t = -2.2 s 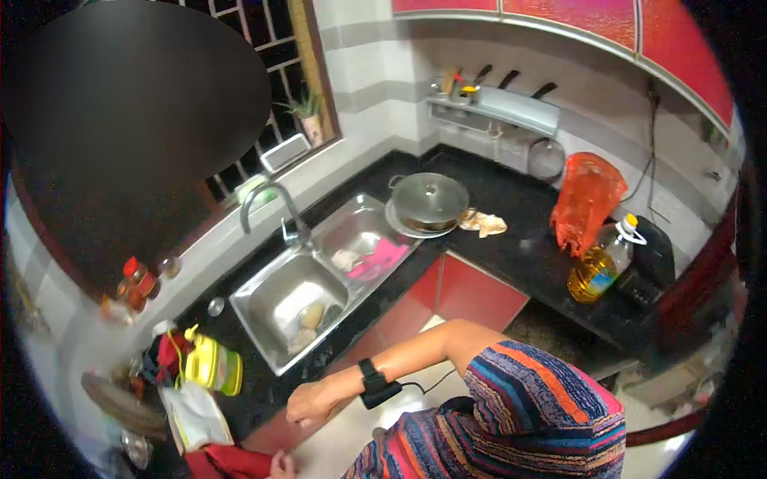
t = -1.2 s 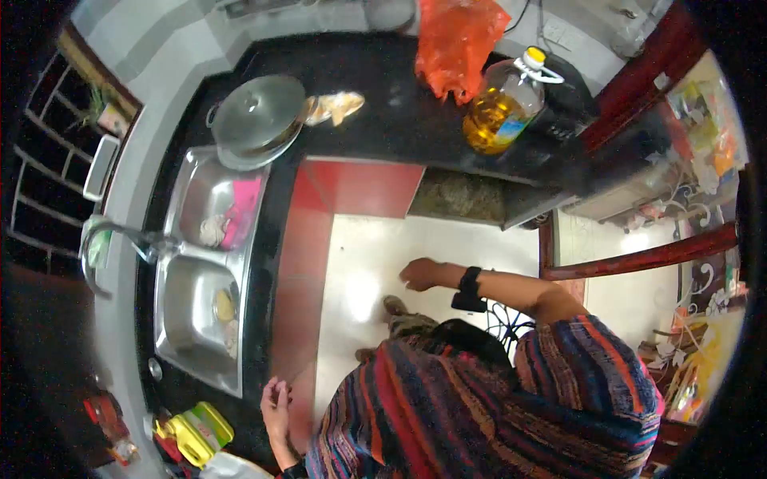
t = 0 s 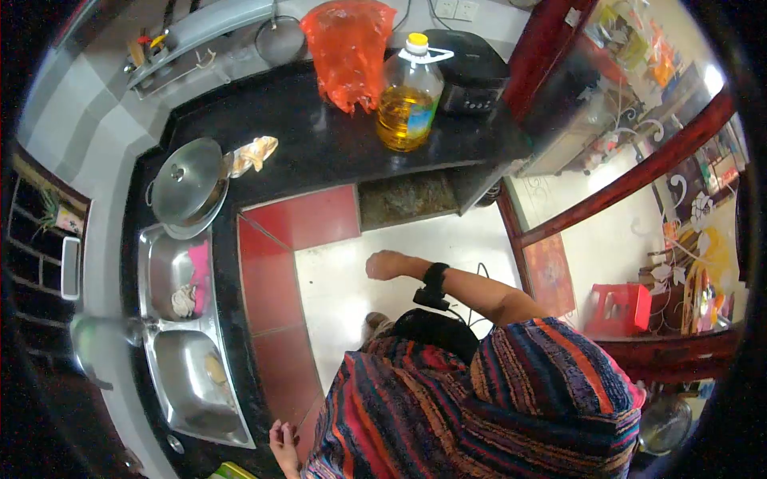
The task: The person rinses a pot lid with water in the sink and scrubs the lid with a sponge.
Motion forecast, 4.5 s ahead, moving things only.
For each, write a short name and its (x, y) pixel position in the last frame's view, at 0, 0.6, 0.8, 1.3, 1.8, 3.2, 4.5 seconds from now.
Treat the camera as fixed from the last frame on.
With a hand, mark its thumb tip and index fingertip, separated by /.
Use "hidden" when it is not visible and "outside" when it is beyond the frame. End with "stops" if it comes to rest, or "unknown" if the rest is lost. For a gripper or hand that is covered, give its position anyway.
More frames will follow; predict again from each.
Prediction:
yellow sponge: (215, 368) (215, 368) (215, 368) (215, 368) (215, 368) (215, 368) (241, 386)
beige dishrag: (228, 394) (228, 394) (228, 394) (228, 394) (228, 394) (228, 394) (247, 403)
left hand: (286, 425)/(280, 419) (281, 425)/(275, 420) (287, 430)/(282, 424) (291, 432)/(287, 428) (303, 435)/(299, 431) (211, 371)/(200, 369) (209, 385)/(212, 387)
right hand: (371, 272)/(377, 272) (361, 274)/(362, 270) (350, 273)/(353, 271) (344, 277)/(343, 272) (319, 274)/(319, 273) (253, 254)/(250, 253) (252, 232)/(251, 231)

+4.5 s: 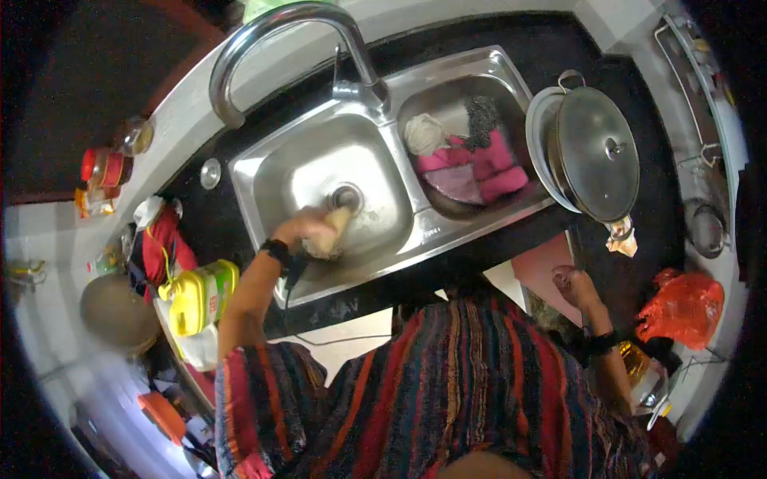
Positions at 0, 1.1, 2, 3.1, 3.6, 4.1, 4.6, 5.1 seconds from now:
glass pot lid: (599, 152) (596, 152) (494, 177) (283, 217) (303, 207) (333, 202) (322, 211) (322, 211)
yellow sponge: (334, 224) (456, 149) stops
beige dishrag: (320, 245) (487, 143) stops
yellow detergent jug: (200, 297) (200, 297) (200, 297) (200, 297) (200, 297) (200, 297) (200, 297) (172, 262)
chrome faucet lever: (340, 80) (340, 80) (340, 80) (369, 81) (364, 87) (353, 86) stops
left hand: (335, 232)/(328, 220) (457, 178)/(448, 153) (382, 213)/(396, 195) (274, 251)/(272, 226) (299, 225)/(296, 206) (312, 216)/(304, 211) (175, 319)/(146, 315) (150, 270)/(143, 265)
right hand: (555, 277)/(554, 270) (624, 156)/(631, 155) (507, 154)/(496, 121) (331, 63)/(340, 55) (325, 77)/(328, 74) (315, 169)/(306, 167) (276, 192)/(283, 179) (312, 181)/(310, 178)

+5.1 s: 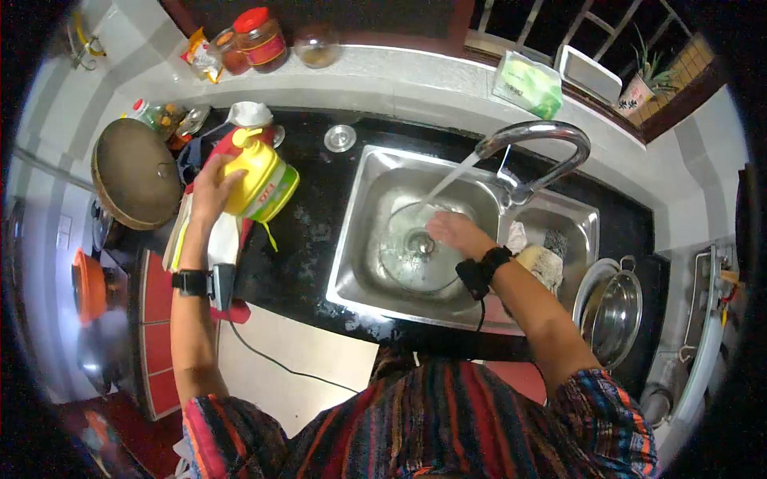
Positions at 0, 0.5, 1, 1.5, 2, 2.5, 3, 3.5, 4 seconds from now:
glass pot lid: (421, 247) (421, 247) (421, 252) (426, 250) (422, 249) (425, 248) (420, 245) (392, 248) (378, 253)
left hand: (240, 171)/(233, 160) (387, 194)/(380, 177) (386, 235)/(379, 238) (398, 215)/(396, 213) (393, 220)/(389, 219) (393, 216)/(384, 220) (410, 231)/(415, 230) (369, 258)/(371, 243) (353, 283)/(357, 258)
right hand: (435, 219)/(431, 214) (422, 201)/(417, 194) (468, 196)/(467, 186) (490, 152)/(489, 151) (466, 215)/(469, 207) (419, 241)/(432, 233) (430, 245)/(444, 231) (452, 269)/(448, 255) (442, 245)/(450, 227)

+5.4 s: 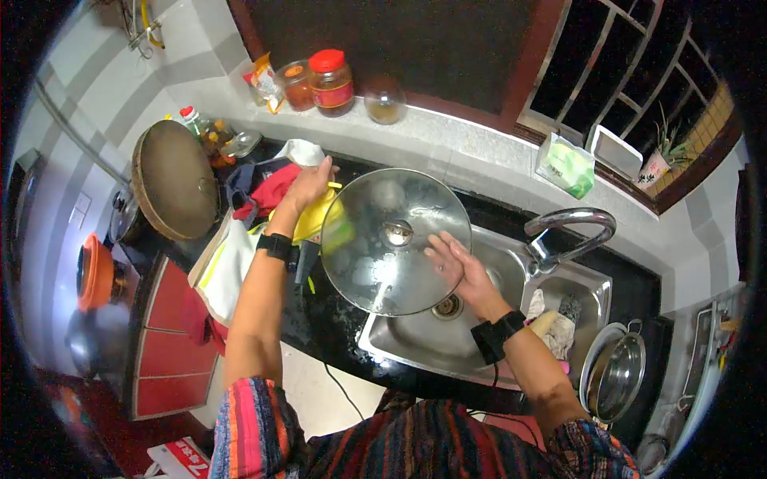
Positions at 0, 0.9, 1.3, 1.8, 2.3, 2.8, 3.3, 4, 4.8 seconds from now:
glass pot lid: (395, 242) (440, 279) (461, 323) (460, 330) (471, 316) (472, 317) (477, 319) (465, 306) (447, 300)
yellow sponge: (542, 325) (542, 325) (542, 325) (541, 317) (488, 314) (453, 278) (491, 259) (466, 262) (453, 322)
left hand: (328, 154)/(335, 169) (301, 223)/(310, 226) (413, 342)/(408, 301) (440, 359)/(426, 322) (452, 349)/(443, 317) (461, 347)/(454, 312) (462, 351)/(460, 311) (450, 340)/(444, 303) (434, 324)/(418, 290)
right hand: (452, 239)/(438, 228) (493, 285)/(476, 273) (513, 312)/(493, 301) (532, 317)/(548, 318) (484, 332)/(494, 294) (457, 289)/(452, 270) (481, 266)/(484, 263) (463, 264)/(466, 265) (454, 330)/(451, 309)

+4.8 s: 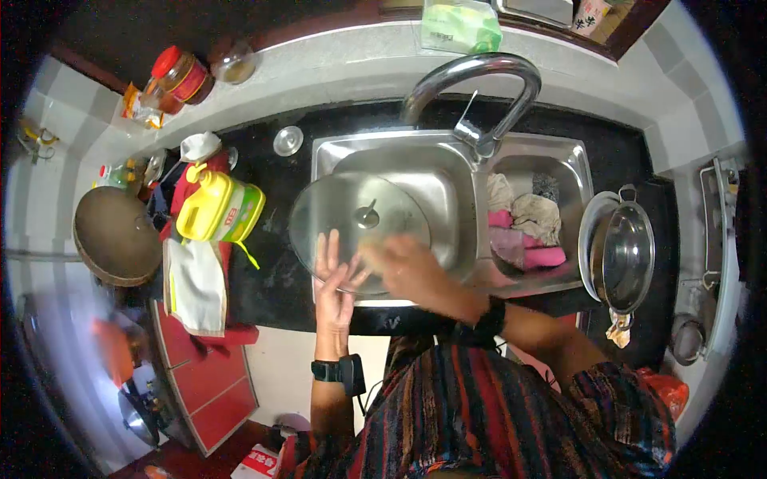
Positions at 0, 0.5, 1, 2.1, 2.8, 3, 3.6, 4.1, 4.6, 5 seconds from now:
glass pot lid: (360, 232) (354, 224) (383, 245) (386, 256) (400, 265) (403, 254) (396, 255) (391, 250) stops
yellow sponge: (374, 255) (353, 262) (339, 184) (344, 200) (376, 192) (349, 219) (361, 197) (399, 172) (342, 248) (330, 260)
left hand: (349, 265)/(328, 231) (314, 246)/(325, 222) (366, 279)/(357, 245) (361, 286)/(357, 250) (372, 285)/(379, 251) (380, 279)/(380, 245) (375, 288)/(366, 248) (366, 287)/(355, 247) (363, 281)/(353, 243) (361, 283)/(348, 248)
right hand: (382, 262)/(365, 241) (366, 279)/(350, 254) (352, 194)/(338, 184) (374, 221)/(346, 215) (389, 203)/(358, 184) (381, 230)/(353, 211) (382, 212)/(356, 190) (401, 187)/(386, 169) (362, 260)/(341, 251) (355, 270)/(334, 264)

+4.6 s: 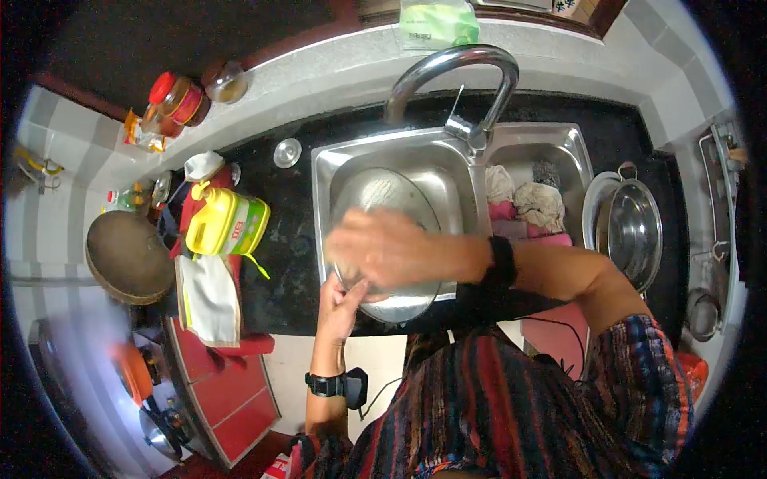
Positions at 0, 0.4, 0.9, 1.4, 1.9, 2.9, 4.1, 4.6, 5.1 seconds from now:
glass pot lid: (385, 244) (385, 247) (376, 254) (375, 267) (355, 265) (335, 276) (318, 282) stops
yellow sponge: (339, 248) (329, 260) (355, 231) (379, 178) (348, 212) (384, 236) (355, 278) (326, 266) (320, 230)
left hand: (365, 280)/(353, 245) (363, 282)/(350, 249) (353, 292)/(336, 253) (350, 308)/(337, 261) (341, 304)/(327, 260) (299, 298)/(287, 284) (317, 276)/(305, 262) stops
right hand: (359, 259)/(339, 251) (354, 268)/(333, 264) (371, 241)/(352, 240) (380, 188)/(377, 183) (363, 214)/(354, 209) (379, 209)/(374, 226) (361, 278)/(346, 271) (337, 269)/(320, 262) (332, 238)/(318, 230)

